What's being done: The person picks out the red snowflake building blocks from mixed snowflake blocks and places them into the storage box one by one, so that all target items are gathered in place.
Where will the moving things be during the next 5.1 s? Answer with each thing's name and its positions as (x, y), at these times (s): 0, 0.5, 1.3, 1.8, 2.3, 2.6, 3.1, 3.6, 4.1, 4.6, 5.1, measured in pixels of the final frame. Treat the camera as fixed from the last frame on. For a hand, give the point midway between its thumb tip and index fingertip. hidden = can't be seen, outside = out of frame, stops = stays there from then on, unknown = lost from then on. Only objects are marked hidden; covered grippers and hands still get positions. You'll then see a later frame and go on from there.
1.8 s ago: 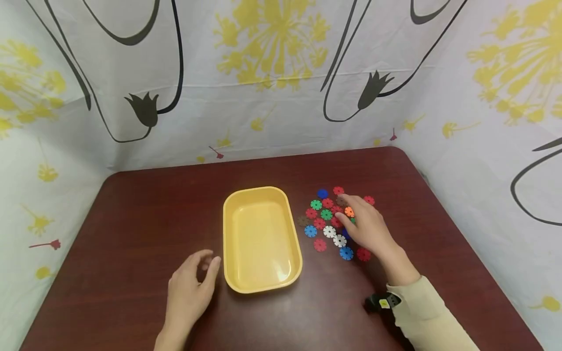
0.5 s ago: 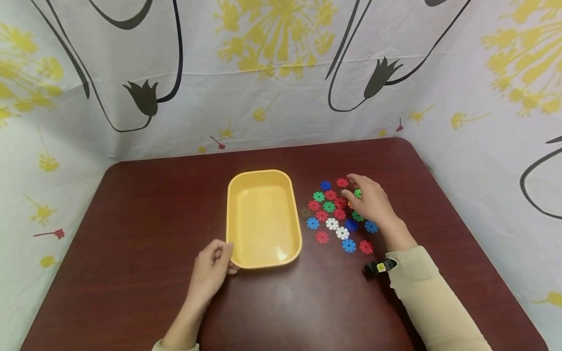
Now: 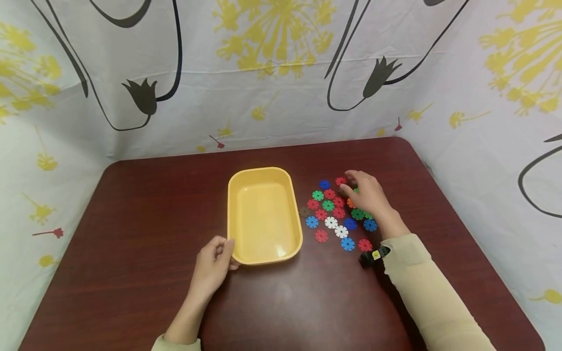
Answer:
red snowflake block: (341, 181) (341, 181) (341, 180) (343, 181) (345, 178) (345, 176) (336, 175) (325, 173) (309, 170) (296, 170) (283, 170)
left hand: (239, 246) (239, 243) (239, 244) (239, 244) (239, 244) (237, 241) (236, 231) stops
right hand: (348, 180) (345, 179) (345, 181) (348, 180) (348, 179) (347, 178) (338, 177) (328, 174) (312, 171) (299, 171) (284, 172)

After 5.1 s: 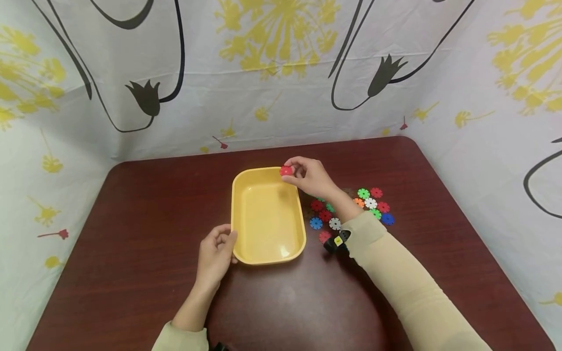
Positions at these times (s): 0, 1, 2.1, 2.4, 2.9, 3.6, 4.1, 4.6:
red snowflake block: (286, 171) (265, 179) (253, 188) (254, 190) stops
right hand: (288, 173) (267, 181) (257, 192) (256, 190) (259, 186) (287, 178) (306, 182) (317, 192)

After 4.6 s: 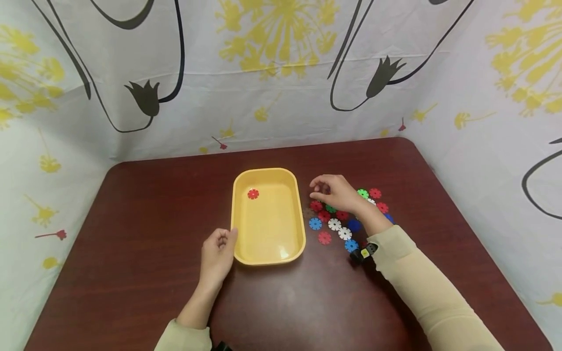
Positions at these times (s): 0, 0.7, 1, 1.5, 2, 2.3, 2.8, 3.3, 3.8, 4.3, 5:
red snowflake block: (316, 206) (316, 206) (315, 204) (315, 204) (315, 202) (315, 203) (314, 197) (313, 183) (301, 178) (283, 180) (269, 186)
right hand: (316, 192) (319, 203) (319, 205) (319, 205) (317, 205) (317, 206) (317, 200) (315, 186) (303, 182) (285, 183) (271, 190)

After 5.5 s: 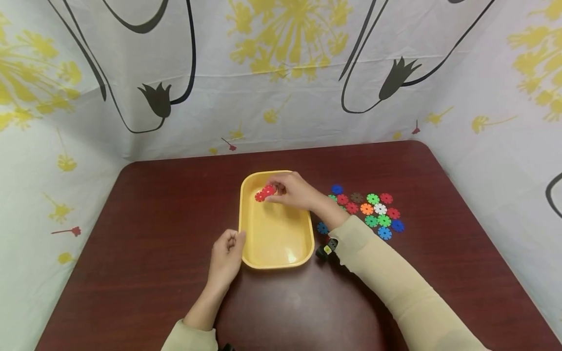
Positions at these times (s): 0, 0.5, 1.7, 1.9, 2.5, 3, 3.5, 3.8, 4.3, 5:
red snowflake block: (269, 190) (263, 194) (259, 207) stops
right hand: (271, 195) (264, 198) (264, 209) (263, 203) (290, 185) (308, 183) (328, 181) (337, 183) (345, 199) (348, 199)

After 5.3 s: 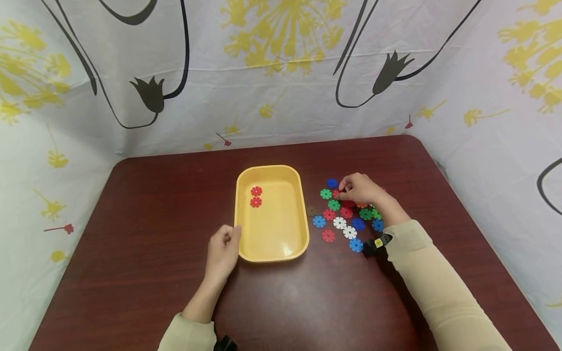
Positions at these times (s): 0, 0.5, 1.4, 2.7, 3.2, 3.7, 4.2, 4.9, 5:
red snowflake block: (336, 194) (337, 193) (339, 191) (322, 180) (313, 180) (306, 182) (294, 184) (279, 191) (278, 191)
right hand: (344, 195) (343, 194) (341, 193) (324, 182) (315, 183) (307, 185) (297, 187) (282, 193) (280, 193)

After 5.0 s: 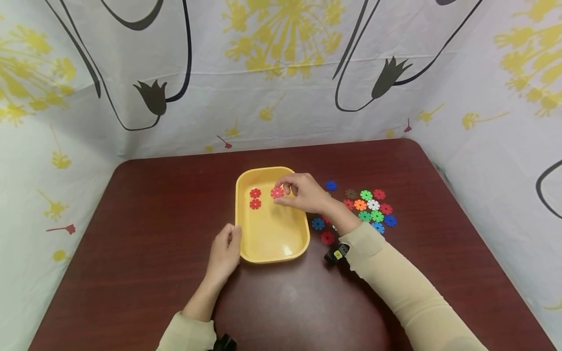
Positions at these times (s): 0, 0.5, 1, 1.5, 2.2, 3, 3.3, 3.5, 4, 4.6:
red snowflake block: (278, 193) (266, 198) (258, 203) (256, 213) stops
right hand: (280, 195) (269, 202) (261, 209) (258, 216) (260, 204) (300, 183) (310, 189) (314, 195) (328, 213) (334, 238)

